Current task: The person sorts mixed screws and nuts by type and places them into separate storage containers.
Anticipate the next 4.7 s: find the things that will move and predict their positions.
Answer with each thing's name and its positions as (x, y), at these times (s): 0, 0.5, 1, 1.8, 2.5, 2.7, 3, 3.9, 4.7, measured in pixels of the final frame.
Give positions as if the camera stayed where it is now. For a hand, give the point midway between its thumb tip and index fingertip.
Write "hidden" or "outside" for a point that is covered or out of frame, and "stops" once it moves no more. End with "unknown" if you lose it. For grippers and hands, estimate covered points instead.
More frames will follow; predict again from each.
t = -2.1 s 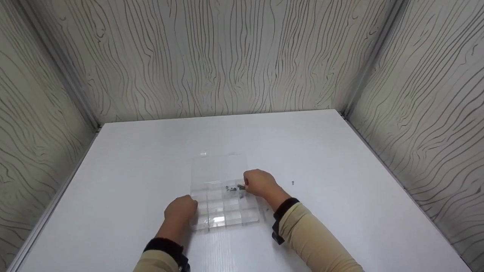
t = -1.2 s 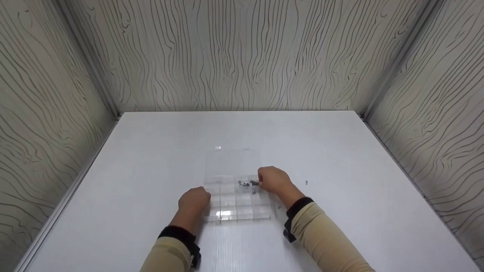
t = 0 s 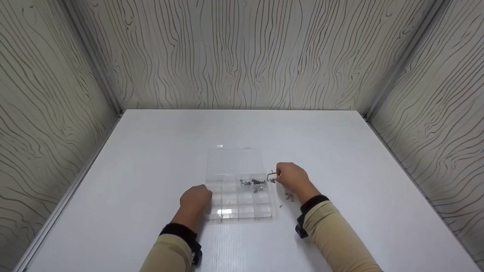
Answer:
small metal nut: hidden hidden (285, 188) (269, 180) (249, 181) (248, 182) (246, 181) hidden hidden
right hand: (284, 185) (291, 191) (292, 193) (275, 185) (257, 186) (256, 186) (263, 184) (292, 199) (288, 194)

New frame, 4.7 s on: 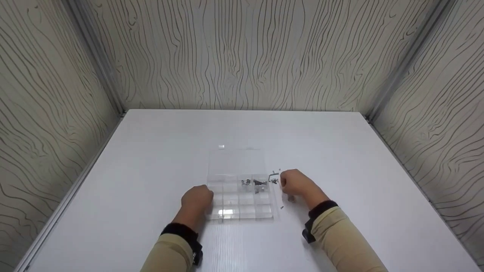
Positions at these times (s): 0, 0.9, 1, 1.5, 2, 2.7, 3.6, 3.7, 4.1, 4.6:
silver metal screw: (284, 190) (265, 191) (264, 192) (257, 195) hidden hidden hidden hidden hidden hidden
short dark screw: (282, 207) (282, 207) (282, 207) (282, 207) (282, 207) (281, 205) (267, 181) (267, 181) (265, 183) hidden
right hand: (290, 195) (272, 197) (271, 198) (275, 196) (288, 208) (289, 209) (275, 187) (275, 187) (277, 185) (280, 188)

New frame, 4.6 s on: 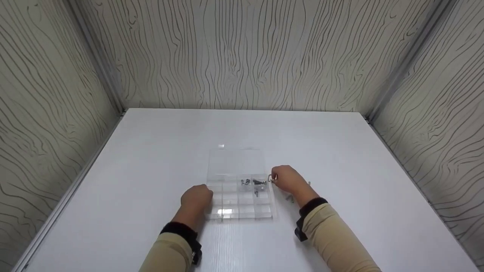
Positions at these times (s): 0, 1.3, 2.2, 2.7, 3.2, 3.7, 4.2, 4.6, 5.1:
silver metal screw: (275, 180) (276, 181) (263, 188) (258, 194) hidden hidden hidden hidden hidden
long metal screw: (288, 197) (288, 197) (288, 197) (288, 197) (288, 197) (287, 197) (281, 183) (266, 178) (264, 181)
right hand: (279, 188) (282, 189) (269, 195) (272, 194) (290, 200) (294, 203) (286, 188) (272, 184) (270, 187)

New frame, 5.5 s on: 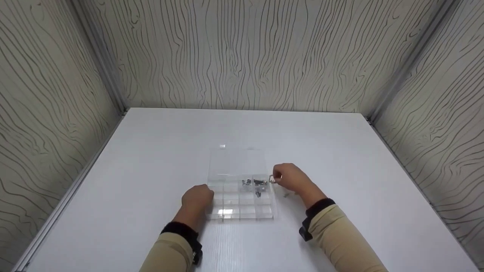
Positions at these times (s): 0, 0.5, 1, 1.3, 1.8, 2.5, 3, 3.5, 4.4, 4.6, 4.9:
long metal screw: (287, 195) (284, 191) (283, 191) (281, 183) (266, 179) (265, 180) hidden hidden hidden hidden hidden
dark metal screw: hidden hidden hidden hidden hidden hidden hidden (292, 187) (274, 180) (265, 178) (260, 181)
right hand: (281, 187) (293, 198) (291, 198) (289, 191) (275, 186) (273, 187) (290, 186) (300, 194) (282, 185) (274, 185) (268, 187)

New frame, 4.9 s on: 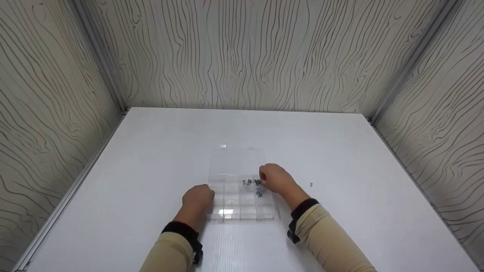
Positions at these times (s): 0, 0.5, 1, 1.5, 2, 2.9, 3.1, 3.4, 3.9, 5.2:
silver metal screw: hidden hidden (297, 194) (296, 194) (290, 190) (266, 190) (260, 196) hidden hidden hidden
right hand: (269, 187) (277, 183) (300, 193) (304, 200) (297, 197) (274, 197) (274, 197) (281, 190) (298, 189) (294, 192)

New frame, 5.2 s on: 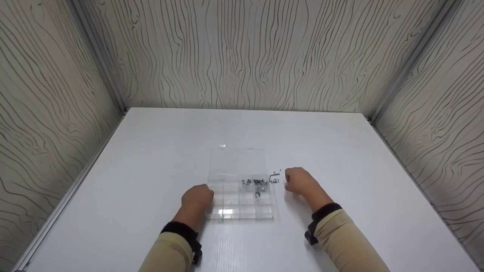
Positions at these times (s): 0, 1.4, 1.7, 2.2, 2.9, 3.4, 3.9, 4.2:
dark metal screw: hidden hidden hidden (295, 188) (280, 182) (264, 180) (262, 182) hidden
right hand: (293, 192) (287, 188) (298, 191) (302, 195) (287, 188) (271, 187) (274, 185) (281, 187)

